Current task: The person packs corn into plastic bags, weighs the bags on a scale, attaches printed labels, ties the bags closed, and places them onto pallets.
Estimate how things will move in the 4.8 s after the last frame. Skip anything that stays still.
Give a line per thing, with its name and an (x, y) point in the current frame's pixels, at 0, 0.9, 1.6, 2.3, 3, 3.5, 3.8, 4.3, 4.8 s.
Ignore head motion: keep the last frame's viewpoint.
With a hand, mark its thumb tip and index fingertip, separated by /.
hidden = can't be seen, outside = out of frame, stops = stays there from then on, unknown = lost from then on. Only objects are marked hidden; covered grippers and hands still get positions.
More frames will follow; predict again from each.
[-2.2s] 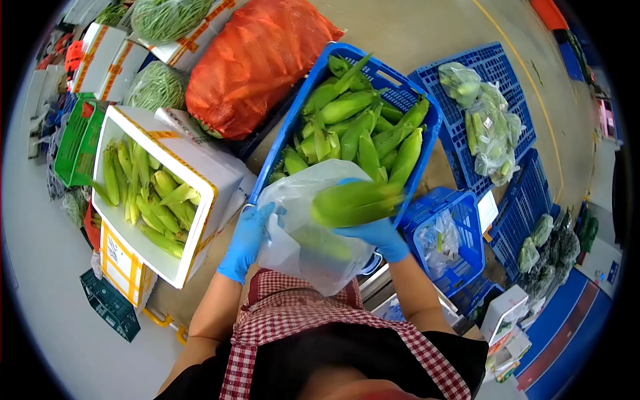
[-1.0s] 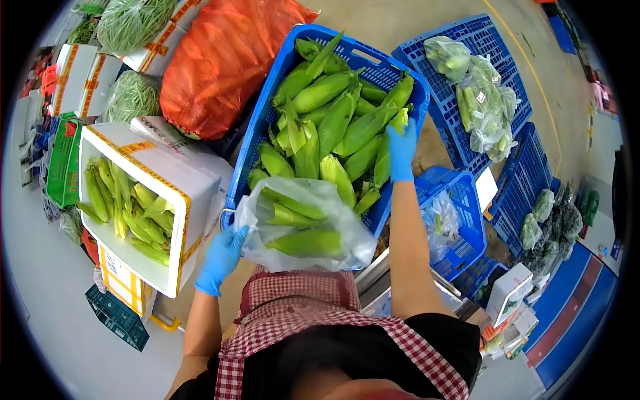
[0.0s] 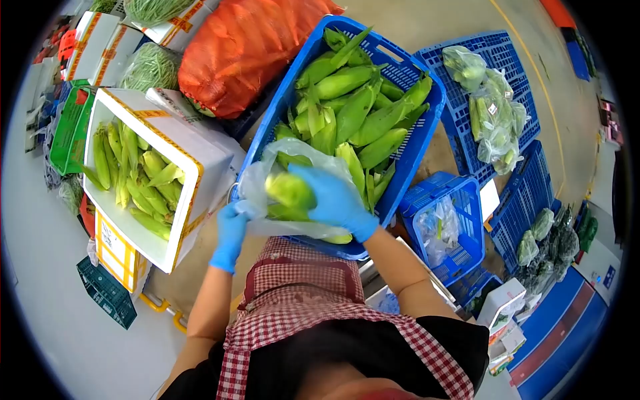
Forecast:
clear plastic bag: (295, 192) (296, 223) (297, 226) (297, 213) (300, 213) (288, 220) (291, 213) (287, 226) (282, 240)
green ear of corn: (324, 133) (322, 127) (379, 61) (367, 64) stops
green ear of corn: (382, 148) (382, 148) (382, 148) (382, 148) (378, 134) (316, 240) (295, 245) (302, 243) (277, 262)
green ear of corn: hidden (290, 147) (290, 147) (290, 147) (290, 147) (290, 147) (290, 147) (287, 145) (313, 170)
left hand: (252, 212)/(253, 197) (267, 289)/(276, 287) (258, 295)/(273, 289) (255, 285)/(265, 285) (254, 284)/(266, 280) (238, 276)/(260, 250) (260, 299)/(269, 273) (253, 304)/(261, 299) (241, 291)/(253, 262)
right hand: (309, 210)/(293, 171) (311, 149)/(342, 126) (380, 103)/(372, 100) (343, 101)/(362, 109) (388, 145)/(393, 128) (316, 252)/(301, 205) (320, 247)/(304, 225) (284, 159)/(300, 154) (323, 203)/(318, 161)

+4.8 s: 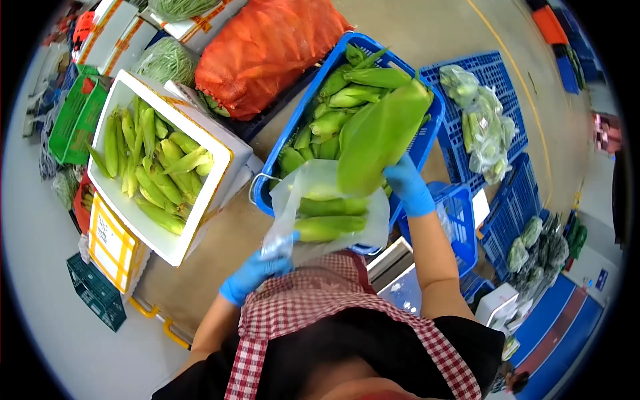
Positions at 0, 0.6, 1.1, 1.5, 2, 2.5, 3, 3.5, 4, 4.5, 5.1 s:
clear plastic bag: (328, 212) (359, 245) (411, 356) (404, 338) (403, 325) (405, 324) (410, 330) (399, 318) (400, 315) (405, 331) (401, 320)
left hand: (287, 262)/(295, 236) (359, 351)/(377, 302) (449, 379)/(455, 365) (435, 338)/(430, 336) (419, 329)/(414, 327) (417, 336)/(411, 334) (414, 346)/(423, 346) (419, 327)/(413, 325) (419, 315)/(419, 317) (407, 350)/(409, 344) (401, 337)/(403, 331)
right hand: (378, 169)/(366, 142) (429, 273)/(442, 262) (404, 386)/(406, 383) (390, 367)/(392, 363) (391, 354)/(391, 353) (395, 354)/(397, 350) (421, 356)/(421, 351) (389, 342)/(387, 339) (397, 340)/(396, 341) (411, 351)/(414, 346) (402, 342)/(403, 339)

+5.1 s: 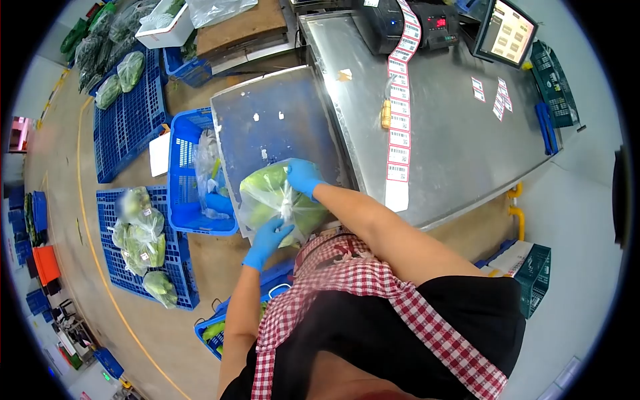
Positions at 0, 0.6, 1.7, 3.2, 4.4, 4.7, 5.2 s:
strip of printed labels: (399, 112) (399, 112) (410, 96) (406, 124) (406, 81) (404, 96) (398, 113)
scrap of white label paper: hidden hidden hidden hidden (417, 180) (447, 155) (272, 138)
left hand: (289, 227)/(284, 230) (281, 225)/(278, 223) (392, 185)/(393, 196) (401, 200)/(402, 196) (396, 203)/(396, 193) (396, 202)/(387, 190) (294, 266)/(289, 264)
right hand: (292, 172)/(291, 169) (339, 173)/(334, 156) (415, 205)/(412, 206) (408, 215)/(406, 218) (428, 175)/(423, 177) (458, 158)/(452, 159) (279, 143)/(279, 137)

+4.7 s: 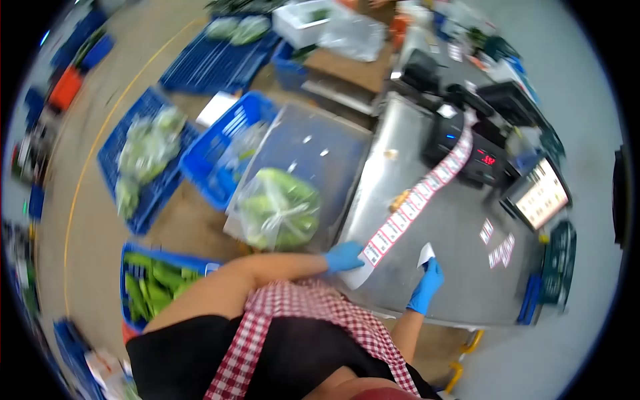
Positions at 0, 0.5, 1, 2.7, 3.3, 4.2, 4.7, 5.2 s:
large clear plastic bag: hidden hidden hidden hidden hidden (347, 369) (274, 399) outside
strip of printed labels: (422, 195) (410, 205) stops
scrap of white label paper: (426, 254) (311, 153) hidden hidden hidden hidden hidden hidden
metal wire basket handle: hidden (201, 284) (195, 307) (205, 317) stops
left hand: (362, 264)/(362, 252) (249, 255)/(247, 252) (197, 311)/(197, 310) (241, 360)/(241, 360) (272, 359)/(274, 358) (325, 384)/(321, 376) (266, 397)/(268, 391) outside/(270, 399)
right hand: (433, 260)/(428, 259) (313, 160)/(315, 157) (269, 223)/(280, 212) (281, 313)/(283, 313) (370, 301)/(373, 300) outside outside outside

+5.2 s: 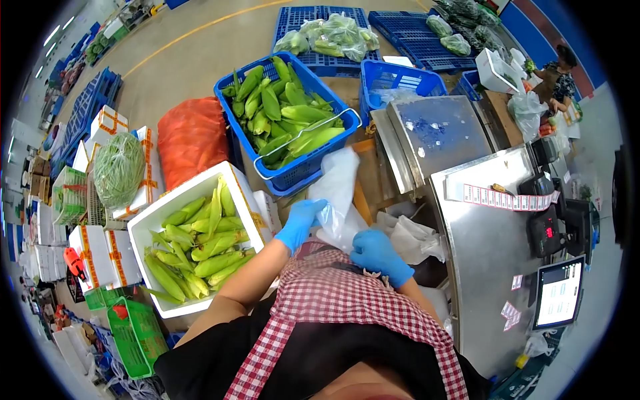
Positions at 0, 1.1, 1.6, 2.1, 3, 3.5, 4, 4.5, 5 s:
large clear plastic bag: (338, 198) (410, 210) (403, 186) (282, 18) (267, 70) (262, 65) (256, 66) stops
green ear of corn: hidden hidden hidden hidden (271, 134) (268, 133) (288, 95) hidden hidden
left hand: (326, 202)/(329, 204) (406, 222)/(408, 182) (363, 187)/(362, 178) (181, 39)/(174, 40) (244, 87)/(244, 92) (243, 80)/(237, 81) (244, 90)/(239, 93) (247, 84)/(244, 86) (249, 96)/(245, 91)
right hand: (354, 251)/(356, 245) (454, 253)/(451, 242) (452, 176)/(450, 167) outside (300, 134)/(296, 129) (283, 132)/(279, 128) (293, 81)/(287, 90) (308, 138)/(297, 132) (291, 113)/(287, 114)

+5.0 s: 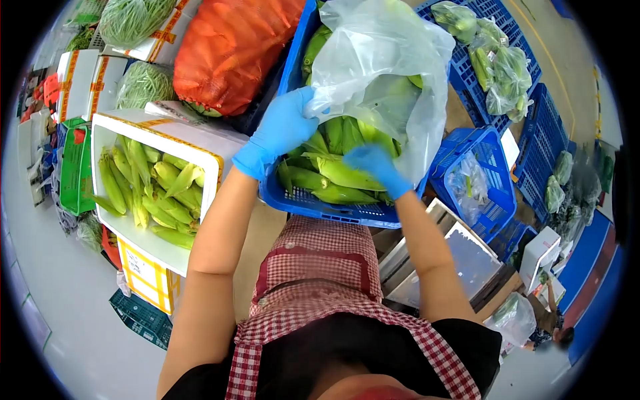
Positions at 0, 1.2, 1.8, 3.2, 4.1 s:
large clear plastic bag: (382, 72) (371, 75) (370, 82) (376, 51) (370, 57)
left hand: (317, 120)/(323, 97) (312, 113)/(306, 99) (318, 109)/(322, 94) (313, 132)/(324, 96) (311, 121)/(320, 86)
right hand: (361, 154)/(357, 145) (336, 190)/(337, 187) (341, 193)/(334, 177) (389, 155)/(378, 134) (389, 171)/(375, 169)

